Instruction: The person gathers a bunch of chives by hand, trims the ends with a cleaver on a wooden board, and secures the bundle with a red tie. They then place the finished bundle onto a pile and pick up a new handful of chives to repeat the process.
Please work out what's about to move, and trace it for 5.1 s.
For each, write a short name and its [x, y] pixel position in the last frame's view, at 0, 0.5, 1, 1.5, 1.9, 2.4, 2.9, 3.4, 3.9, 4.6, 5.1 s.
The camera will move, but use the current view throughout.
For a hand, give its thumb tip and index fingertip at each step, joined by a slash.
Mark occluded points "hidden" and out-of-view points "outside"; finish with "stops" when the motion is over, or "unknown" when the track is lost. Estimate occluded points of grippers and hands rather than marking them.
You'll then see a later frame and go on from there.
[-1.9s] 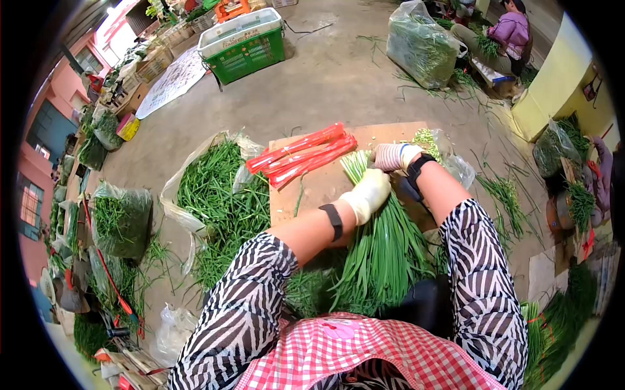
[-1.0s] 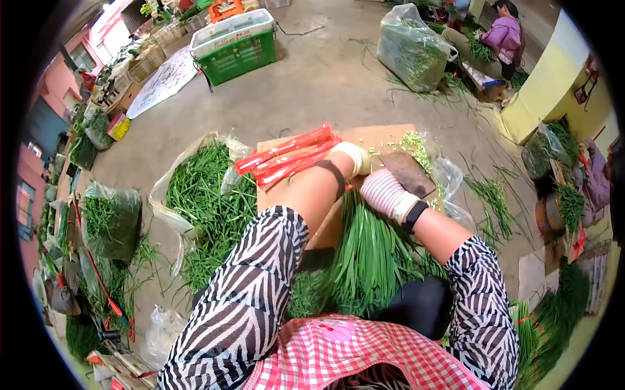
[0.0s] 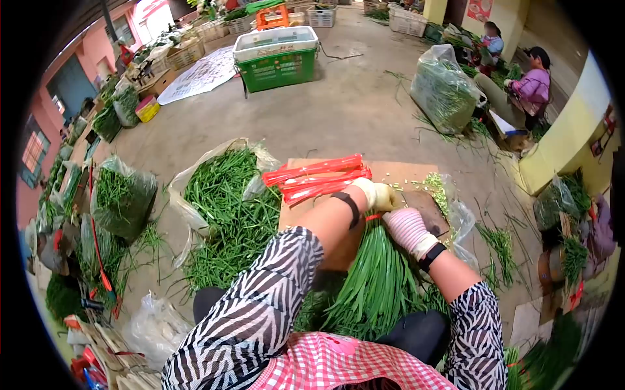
bunch of green chives: [376, 268] [375, 268] [375, 266] [378, 263] [379, 261] [375, 236] [340, 230] [333, 231] [333, 231] [334, 233] [325, 228]
cleaver: [425, 208] [425, 208] [425, 208] [425, 208] [425, 208] [432, 217] [436, 214] [430, 218] [428, 222] [417, 214] [429, 219]
red tie: [372, 217] [372, 218] [374, 217] [382, 212] [380, 214] [387, 205] hidden hidden hidden hidden [385, 233]
left hand: [390, 210]/[393, 208] [383, 207]/[381, 205] [385, 197]/[389, 194] [382, 205]/[378, 204] [366, 202]/[359, 210] [405, 224]/[400, 184] [402, 259]/[402, 212] [402, 253]/[399, 225] [401, 251]/[398, 225] [404, 253]/[399, 223] [389, 247]/[390, 215]
right hand: [389, 220]/[391, 220] [386, 213]/[386, 211] [385, 215]/[386, 214] [385, 211]/[388, 209] [392, 212]/[388, 213] [441, 240]/[447, 235] [448, 238]/[450, 234] [443, 248]/[443, 248] [439, 246]/[444, 250] [425, 241]/[426, 241] [440, 241]/[439, 227]

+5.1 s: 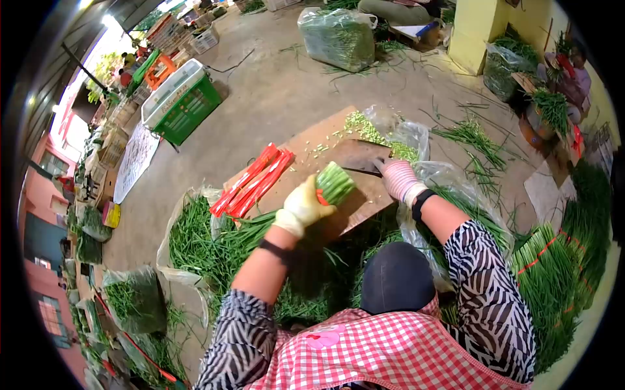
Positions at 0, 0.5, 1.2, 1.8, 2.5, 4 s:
bunch of green chives: [266, 226] [242, 263] [281, 275] [281, 292] [250, 257] [530, 342]
red tie: [321, 198] [236, 242] [229, 217] [236, 231] [185, 215] hidden
left hand: [332, 208]/[318, 179] [193, 272]/[220, 201] [215, 229]/[233, 211] [226, 231]/[236, 215] [179, 230]/[190, 215] [452, 342]/[488, 318]
right hand: [387, 172]/[377, 160] [275, 263]/[254, 204] [269, 264]/[266, 218] [271, 277]/[270, 266] [331, 282]/[326, 275] [546, 362]/[549, 342]

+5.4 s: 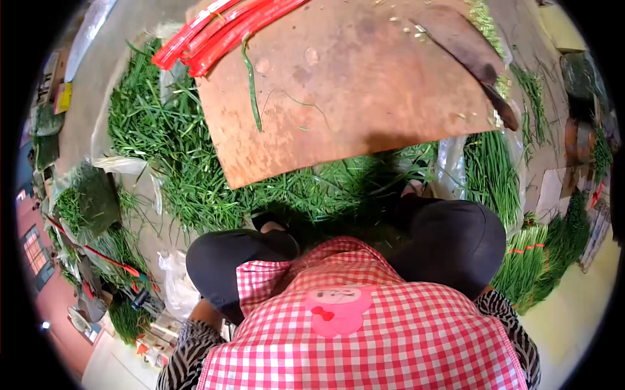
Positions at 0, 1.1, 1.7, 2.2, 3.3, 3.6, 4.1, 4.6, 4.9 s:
red tie: hidden hidden hidden hidden hidden hidden [312, 10] [324, 8] [313, 24]
left hand: [222, 263]/[220, 261] [309, 230]/[304, 226] [288, 248]/[286, 243] [208, 247]/[204, 240] [280, 53]/[260, 15] [298, 65]/[274, 25] [299, 68]/[275, 23] [315, 81]/[294, 35] [303, 49]/[283, 5]
right hand: [407, 205]/[407, 201] [354, 158]/[357, 156] [391, 199]/[392, 197] [462, 222]/[460, 216] [440, 62]/[423, 50] outside outside outside outside

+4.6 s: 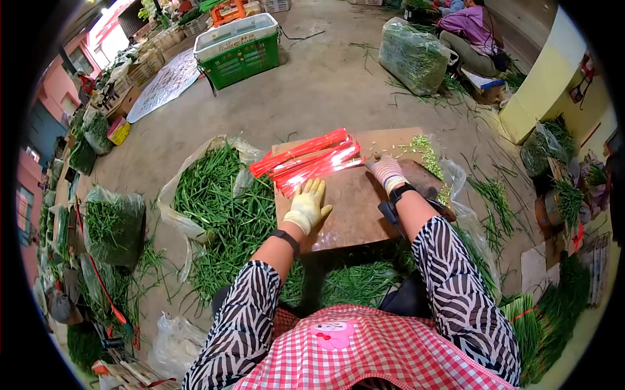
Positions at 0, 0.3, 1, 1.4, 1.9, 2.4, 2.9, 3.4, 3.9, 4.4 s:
red tie: [337, 169] [331, 177] [338, 190] [347, 191] [348, 224] [350, 215] [373, 214] stops
left hand: [329, 208]/[322, 182] [326, 190]/[320, 167] [343, 188]/[341, 189] [352, 187]/[350, 188] [327, 179]/[323, 171] [308, 171]/[306, 170] [363, 232]/[368, 204] [352, 232]/[364, 205] stops
right hand: [366, 161]/[375, 159] [357, 157]/[366, 159] [368, 172]/[366, 167] [365, 172]/[368, 178] [379, 193]/[376, 191] [386, 196]/[387, 200] [434, 197]/[434, 187] [464, 311]/[463, 309] [438, 311]/[437, 306] [494, 296]/[497, 287]

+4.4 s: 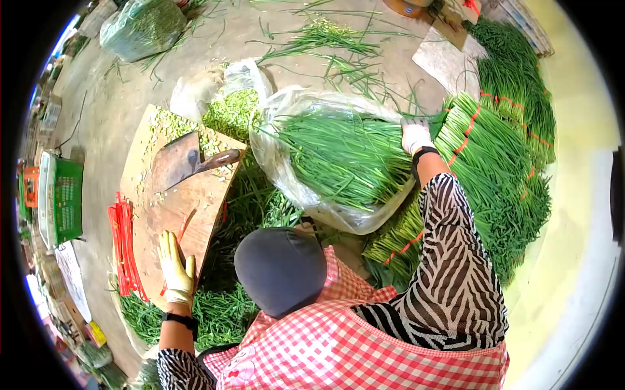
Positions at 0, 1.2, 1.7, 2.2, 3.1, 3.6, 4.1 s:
right hand: [409, 132]/[403, 119] [386, 126]/[394, 122] [398, 168]/[392, 137] [396, 156]/[397, 124] [398, 161]/[399, 139] [375, 154]/[383, 137] [344, 122]/[341, 123]

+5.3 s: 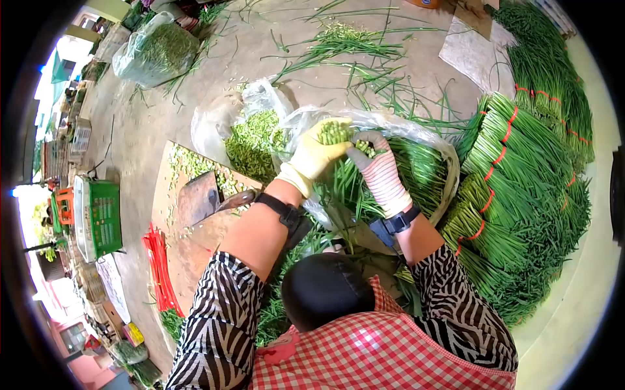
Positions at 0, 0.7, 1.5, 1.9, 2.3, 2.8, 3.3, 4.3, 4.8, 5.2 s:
bunch of green chives: [342, 166] [182, 134] [162, 318] [206, 334] [265, 325] [301, 287] [245, 350] [189, 349] [193, 347] [195, 354]
left hand: [351, 143]/[348, 127] [91, 82]/[121, 55] [109, 318]/[105, 302] [192, 334]/[197, 313] [244, 316]/[261, 306] [281, 276]/[306, 273] [237, 347]/[232, 334] [213, 362]/[208, 333] [219, 365]/[213, 345] [215, 368]/[214, 353]
right hand: [350, 149]/[353, 138] [434, 168]/[441, 155] [141, 286]/[140, 281] [186, 343]/[192, 333] [243, 341]/[244, 331] [265, 300]/[278, 290] [234, 364]/[221, 349] [172, 355]/[170, 347] [138, 323]/[137, 316] [112, 296]/[116, 294]

